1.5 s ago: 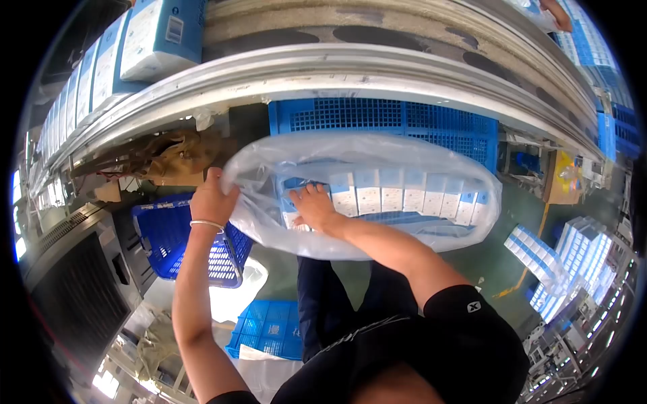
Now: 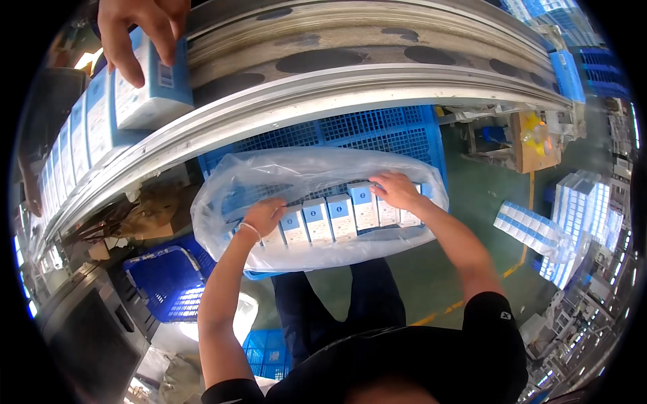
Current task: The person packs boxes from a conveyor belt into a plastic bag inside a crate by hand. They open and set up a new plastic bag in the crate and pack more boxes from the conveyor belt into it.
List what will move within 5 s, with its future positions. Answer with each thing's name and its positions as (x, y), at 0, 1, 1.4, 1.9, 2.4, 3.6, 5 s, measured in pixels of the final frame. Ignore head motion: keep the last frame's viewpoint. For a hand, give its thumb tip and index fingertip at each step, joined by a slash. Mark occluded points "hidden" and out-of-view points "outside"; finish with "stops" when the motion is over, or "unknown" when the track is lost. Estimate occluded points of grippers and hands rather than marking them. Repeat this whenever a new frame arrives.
row of blue and white boxes: (339, 217) (328, 218) (328, 220) stops
row of blue and white boxes: hidden hidden (33, 218) (40, 212) (54, 191) (110, 109) (155, 29)
left hand: (287, 211)/(289, 201) (257, 189)/(250, 175) (255, 231)/(245, 219) (48, 211)/(40, 196) (39, 251)/(40, 258) (55, 194)/(51, 194) (64, 155)/(46, 144)
right hand: (370, 190)/(369, 175) (374, 185)/(375, 166) (383, 197)/(390, 178) (166, 270)/(147, 259) (110, 95)/(118, 95) outside (479, 14)/outside

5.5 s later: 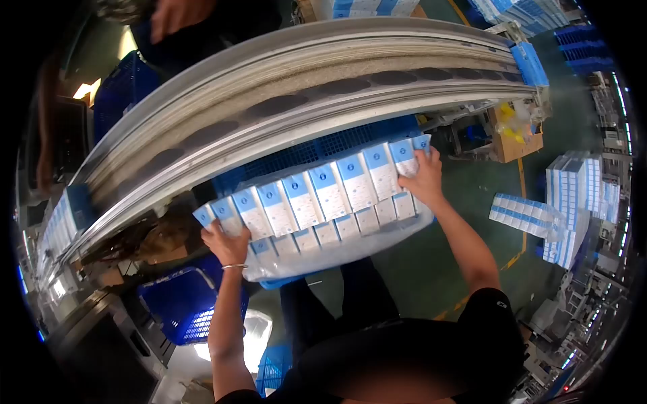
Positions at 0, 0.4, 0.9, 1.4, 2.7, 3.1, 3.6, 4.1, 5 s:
clear plastic bag: (339, 242) (339, 242) (340, 216) (361, 195) (309, 229) (327, 224) (339, 227) (337, 217) (332, 217)
row of blue and white boxes: (313, 194) (329, 203) (336, 199) (330, 202) (325, 215) (326, 206) stops
left hand: (245, 229)/(217, 218) (244, 218)/(232, 217) (422, 169)/(408, 145) (418, 179)/(406, 164) (200, 266)/(189, 259) (240, 290)/(229, 272) (213, 299)/(205, 293) (275, 290)/(265, 283) (274, 326)/(272, 323)
right hand: (401, 176)/(413, 153) (406, 171)/(413, 151) (420, 168)/(418, 165) (427, 159)/(431, 158) (248, 246)/(243, 234) (433, 196)/(439, 184) (458, 196)/(461, 192) (460, 198)/(467, 185) (397, 244)/(395, 231)

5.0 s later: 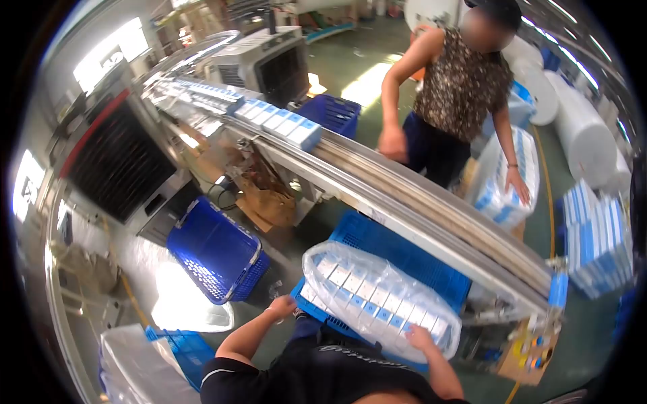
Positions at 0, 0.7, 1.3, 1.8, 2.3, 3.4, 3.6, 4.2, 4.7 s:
clear plastic bag: (197, 311) (197, 311) (197, 311) (197, 311) (197, 311) (150, 364) (164, 383) (273, 350) outside
left hand: (296, 304)/(293, 304) outside outside outside (208, 390)/(213, 395) (81, 371)/(79, 365) unknown
right hand: (406, 334)/(410, 328) (304, 354)/(302, 347) (172, 399)/(177, 399) (220, 361)/(222, 357) (231, 324)/(236, 320) (201, 357)/(205, 340) (206, 354)/(207, 345) outside outside

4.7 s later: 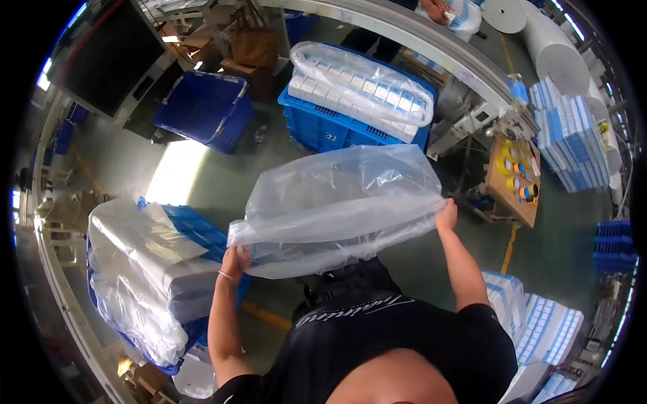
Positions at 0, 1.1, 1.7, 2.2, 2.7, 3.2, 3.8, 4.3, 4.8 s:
clear plastic bag: (342, 212) (364, 226) (422, 174) (436, 251) (381, 212) (459, 277) (346, 252) (439, 239) (369, 236)
left hand: (241, 247)/(246, 248) (239, 245)/(239, 237) (270, 208)/(254, 184) (382, 307)/(383, 286) (207, 213)/(199, 203) (424, 380)/(418, 371) (159, 250)/(150, 239) (400, 376)/(400, 344) (229, 279)/(220, 262)
right hand: (440, 207)/(445, 201) (500, 243)/(499, 229) (526, 233)/(525, 228) (547, 223)/(554, 219) (511, 282)/(504, 274) (569, 227)/(572, 225) (507, 304)/(498, 295) (552, 218)/(554, 214) (516, 225)/(512, 223)

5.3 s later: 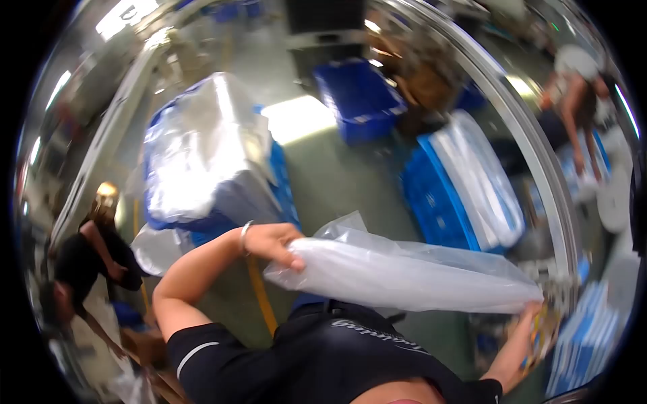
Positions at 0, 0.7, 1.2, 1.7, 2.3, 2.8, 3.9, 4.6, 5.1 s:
clear plastic bag: (478, 180) (478, 180) (478, 180) (478, 180) (478, 180) (475, 182) (466, 186) (477, 177) (474, 179)
clear plastic bag: (399, 271) (169, 133) (218, 121) (218, 121) (218, 121) hidden hidden hidden hidden
left hand: (299, 268)/(302, 264) (109, 237)/(108, 237) (169, 184)/(161, 190) unknown
right hand: (537, 298)/(538, 300) (224, 34)/(236, 22) (244, 113)/(242, 101) unknown

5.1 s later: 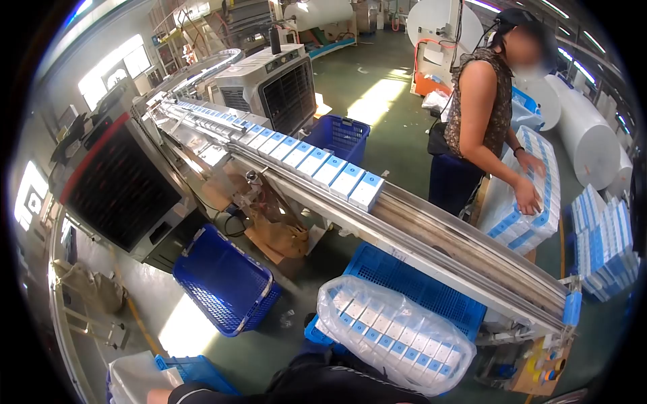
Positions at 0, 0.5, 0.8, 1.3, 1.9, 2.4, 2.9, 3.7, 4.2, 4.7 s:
row of blue and white boxes: (298, 154) (298, 154) (298, 154) (327, 166) (365, 190) (446, 224) (463, 234) (407, 304) (405, 335) (401, 335)
left hand: (282, 356)/(277, 354) (281, 351)/(280, 345) (310, 277)/(313, 265) (357, 195)/(353, 174) (296, 157)/(276, 145) (379, 190)/(365, 174) (408, 211)/(398, 185) (351, 263)/(352, 234) (372, 333)/(369, 313) (375, 329)/(373, 309)
right hand: (419, 381)/(423, 380) outside (421, 386)/(425, 380) (419, 231)/(425, 218) (445, 224)/(458, 223) (509, 264)/(519, 259) (508, 272)/(522, 267) (463, 342)/(480, 332) (426, 367)/(441, 359) (414, 361)/(432, 355)

